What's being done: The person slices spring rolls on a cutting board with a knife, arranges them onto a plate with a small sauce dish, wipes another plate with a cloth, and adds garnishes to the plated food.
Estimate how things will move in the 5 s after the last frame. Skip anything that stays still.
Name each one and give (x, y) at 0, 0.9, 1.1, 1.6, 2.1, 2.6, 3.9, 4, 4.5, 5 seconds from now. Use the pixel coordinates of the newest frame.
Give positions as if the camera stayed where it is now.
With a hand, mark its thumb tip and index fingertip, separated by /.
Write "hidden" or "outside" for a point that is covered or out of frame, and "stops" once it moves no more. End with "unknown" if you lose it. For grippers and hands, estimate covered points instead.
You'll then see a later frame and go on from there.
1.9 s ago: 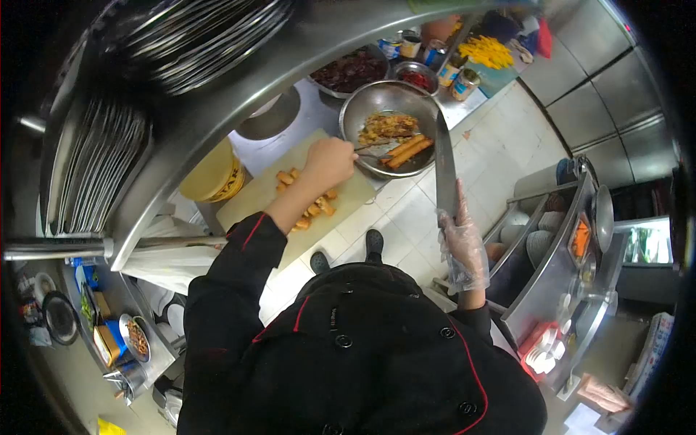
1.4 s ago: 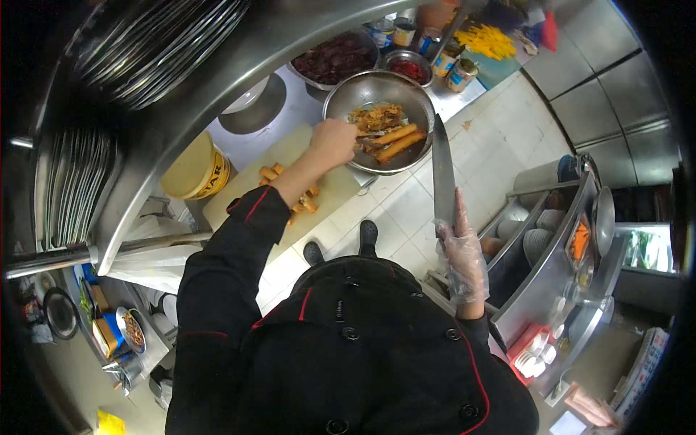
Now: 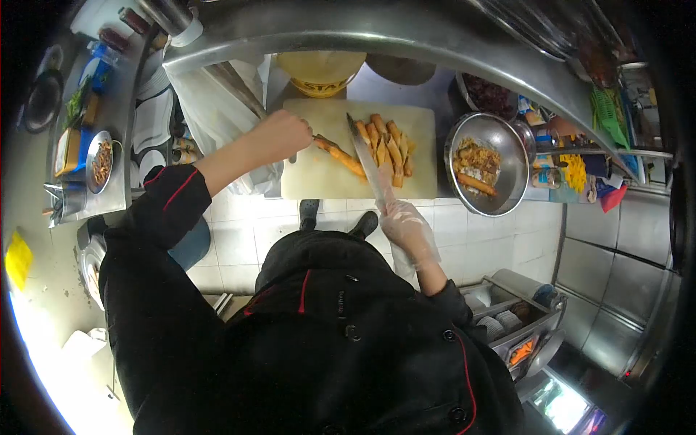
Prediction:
large kitchen knife: (372, 170) (343, 145) (354, 163) (343, 179) (334, 146) (506, 234) (359, 158) (360, 150) (368, 184) (363, 189)
metal tongs: (316, 140) (317, 138) (317, 137) (308, 134) (314, 131) (465, 162) (318, 133) (309, 148) (321, 138) (321, 141)
fried spring roll: (341, 157) (338, 154) (339, 154) (337, 152) (328, 145) hidden hidden hidden hidden hidden
fried spring roll: (476, 185) (476, 185) (476, 185) (476, 185) (476, 185) (476, 185) (357, 143) (340, 156) stops
left hand: (293, 140)/(295, 136) (294, 135)/(290, 135) (288, 136)/(285, 136) (283, 135)/(281, 134) (291, 131)/(288, 130) (445, 160)/(439, 152) (293, 137)/(299, 129) (282, 151)/(285, 148) (289, 148)/(296, 138) (297, 143)/(298, 142)
right hand: (386, 208)/(392, 176) (355, 191)/(358, 159) (366, 202)/(370, 171) (357, 223)/(358, 190) (344, 187)/(353, 152) (484, 253)/(517, 239) (372, 202)/(374, 174) (376, 201)/(378, 170) (387, 227)/(385, 194) (371, 222)/(376, 195)

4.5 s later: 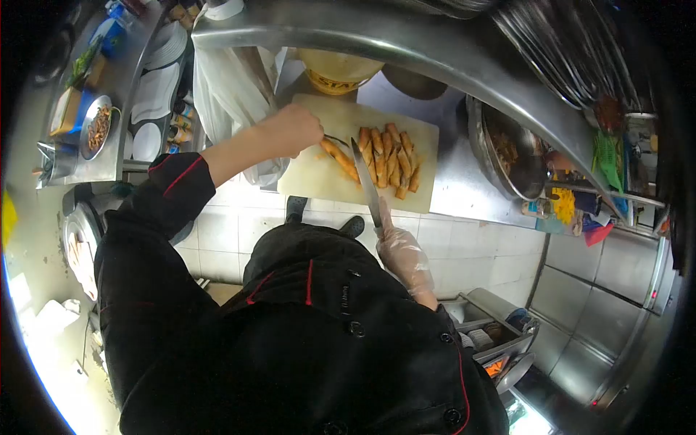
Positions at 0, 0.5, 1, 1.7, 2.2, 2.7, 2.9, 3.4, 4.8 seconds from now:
large kitchen knife: (370, 191) (362, 195) (353, 156) (361, 174) (344, 185) (340, 160) (345, 182) (428, 137) hidden
metal tongs: (331, 139) (331, 143) (331, 145) (321, 134) (316, 137) (315, 137) (315, 128) (324, 119) hidden
fried spring roll: (341, 161) (340, 159) (337, 162) (329, 163) (325, 156) (321, 149) (331, 154) (331, 154) hidden
left hand: (296, 144)/(305, 135) (306, 141)/(307, 140) (307, 140)/(308, 138) (286, 130)/(293, 129) (291, 134)/(294, 133) (294, 131)/(294, 132) (291, 126)/(293, 125) (295, 131)/(299, 120) (236, 381)/(234, 382)
right hand: (382, 236)/(385, 204) (365, 229)/(373, 203) (363, 210)/(366, 196) (362, 213)/(377, 179) (344, 226)/(357, 194) (342, 209)/(351, 178) (351, 219)/(365, 186) (441, 181)/(443, 157) (263, 307)/(247, 322)

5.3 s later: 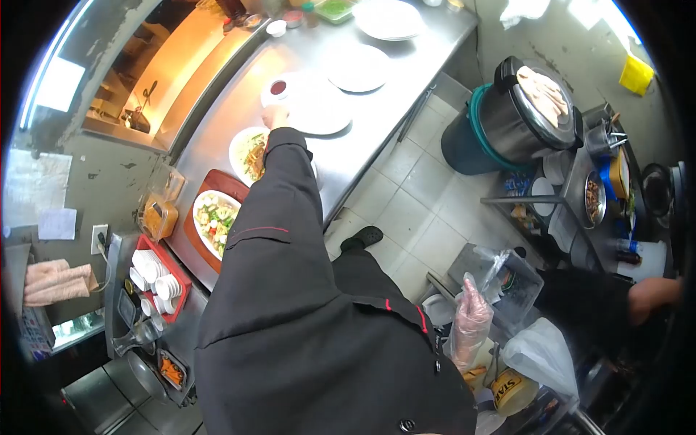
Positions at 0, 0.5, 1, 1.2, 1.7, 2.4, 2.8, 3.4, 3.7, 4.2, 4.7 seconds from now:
white oval plate: (308, 105) (304, 104) (339, 116) (381, 162) (441, 287) (443, 329) (447, 337) stops
small dish of red sauce: (278, 89) (285, 79) (343, 78) (406, 128) (486, 284) (482, 340) (483, 347) stops
sliced spring roll pieces: (457, 393) (457, 393) (457, 393) (457, 393) (457, 393) (457, 393) (457, 393) (457, 393) (454, 396) (461, 401) (463, 407)
left hand: (284, 109)/(274, 114) (281, 96)/(265, 102) (322, 101)/(323, 92) (377, 141)/(378, 134) (468, 275)/(468, 270) (477, 326)/(475, 323) (481, 331)/(476, 329) stops
right hand: (469, 296)/(470, 279) (490, 278)/(491, 258) (484, 299)/(494, 280) (477, 320)/(490, 307) (476, 367)/(484, 376) (475, 382)/(479, 383) (472, 365)/(478, 367) (481, 378)/(478, 398) (478, 376)/(479, 386) (488, 392)/(486, 394) (475, 365)/(478, 369)

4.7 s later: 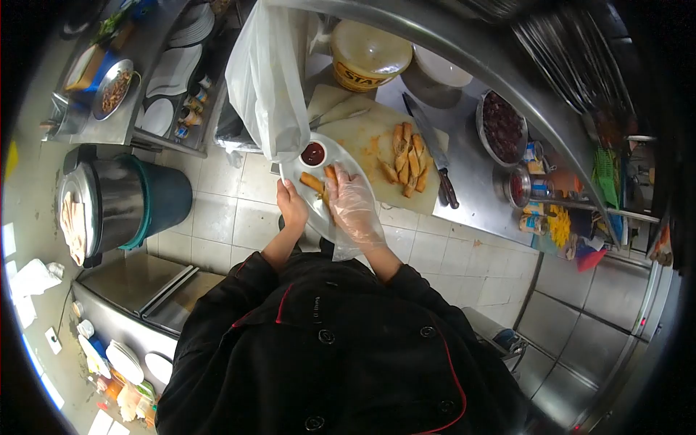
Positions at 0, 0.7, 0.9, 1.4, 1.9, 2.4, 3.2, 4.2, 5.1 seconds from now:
white oval plate: (327, 187) (324, 196) (325, 195) (338, 191) (350, 181) (348, 177) (342, 188) (298, 228) (209, 380)
small dish of red sauce: (313, 153) (310, 158) (310, 158) (325, 153) (335, 143) (334, 139) (325, 148) (286, 192) (198, 388)
sliced spring roll pieces: (410, 159) (407, 151) (407, 150) (424, 159) (386, 164) (345, 173) (345, 195) (311, 230) (209, 377)
left hand: (286, 180)/(292, 181) (281, 184)/(289, 182) (282, 183)/(290, 182) (296, 177)/(302, 176) (305, 167)/(311, 167) (304, 163)/(309, 160) (296, 172)/(304, 170) (269, 226)/(277, 217) (222, 394)/(221, 389)
right hand: (331, 182)/(340, 166) (387, 161)/(418, 137) (393, 158)/(416, 137) (417, 152)/(427, 139) (373, 168)/(384, 147) (338, 196)/(336, 164) (397, 134)/(410, 126) (341, 202)/(329, 198) (226, 278)/(210, 287)

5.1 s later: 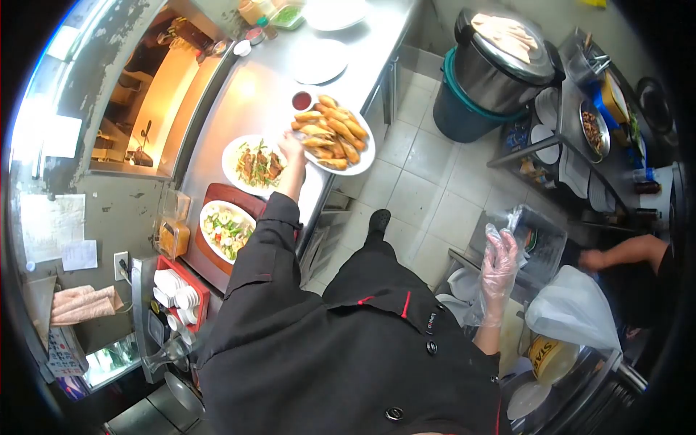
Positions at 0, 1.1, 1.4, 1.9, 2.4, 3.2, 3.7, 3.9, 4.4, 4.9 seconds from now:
large kitchen knife: (482, 383) (482, 383) (481, 383) (483, 383) (468, 384) (511, 231) (552, 221) (540, 248) (546, 251) (542, 232)
metal tongs: (525, 322) (525, 322) (525, 322) (524, 310) (499, 291) (513, 129) (584, 190) (597, 200) (600, 217) (604, 215)
pale plastic cutting board: (509, 332) (509, 332) (509, 332) (491, 352) (467, 356) (504, 196) (565, 216) (577, 223) (589, 212) (591, 210)
white oval plate: (329, 133) (310, 113) (383, 189) hidden hidden hidden hidden hidden hidden hidden
small dish of red sauce: (302, 101) (307, 76) hidden hidden hidden hidden hidden hidden hidden hidden
sliced spring roll pieces: (331, 133) (312, 115) (383, 189) hidden hidden hidden hidden hidden hidden hidden
left hand: (288, 130)/(294, 130) (317, 83)/(311, 76) (484, 293)/(492, 302) (519, 297)/(530, 293) (476, 300)/(478, 298) (495, 147)/(491, 150) (570, 193)/(568, 186) (583, 198)/(580, 193) (591, 197)/(589, 195) (594, 196)/(594, 194)
right hand: (492, 252)/(492, 237) (492, 322)/(495, 318) (464, 390)/(467, 396) (461, 388)/(467, 397) (446, 394)/(452, 398) (488, 271)/(500, 266) (528, 239)/(549, 237) (528, 248)/(545, 252) (543, 231)/(546, 235) (539, 218)/(544, 231)

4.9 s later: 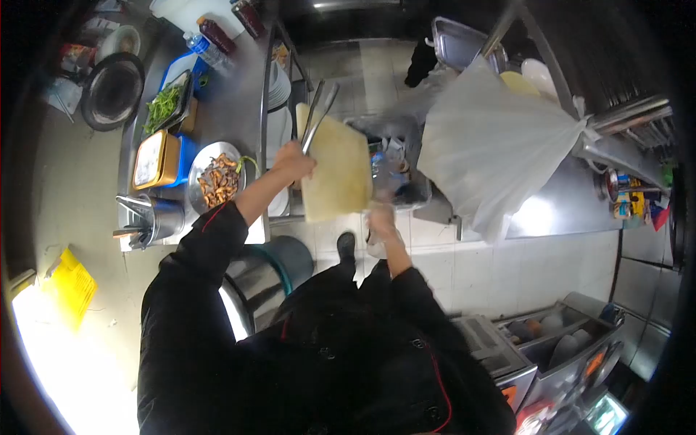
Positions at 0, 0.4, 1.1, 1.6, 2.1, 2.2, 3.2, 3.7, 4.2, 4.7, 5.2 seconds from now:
large kitchen knife: (382, 183) (375, 165) (346, 189) (449, 309) (494, 348) (491, 344) (499, 338) (524, 341) (416, 344) (107, 213) (105, 232)
metal tongs: (316, 117) (303, 112) (281, 117) (385, 241) (537, 204) (515, 175) (516, 229) (519, 186) hidden hidden hidden
pale plastic cutting board: (334, 165) (323, 160) (306, 174) (407, 301) (555, 259) (551, 227) (536, 214) stops
left hand: (310, 164)/(306, 162) (299, 156)/(294, 152) (281, 165)/(277, 157) (354, 285)/(353, 272) (533, 248)/(535, 239) (519, 217)/(521, 209) (500, 249)/(514, 226) (503, 217)/(505, 195) (343, 291)/(346, 280) (244, 309)/(245, 299) (214, 306)/(214, 297)
right hand: (371, 202)/(380, 182) (367, 192)/(382, 170) (350, 210)/(360, 188) (439, 324)/(440, 321) (472, 347)/(476, 340) (465, 347)/(472, 338) (480, 345)/(492, 336) (503, 353)/(515, 340) (439, 356)/(449, 321) (125, 212)/(123, 204) (115, 221)/(115, 219)

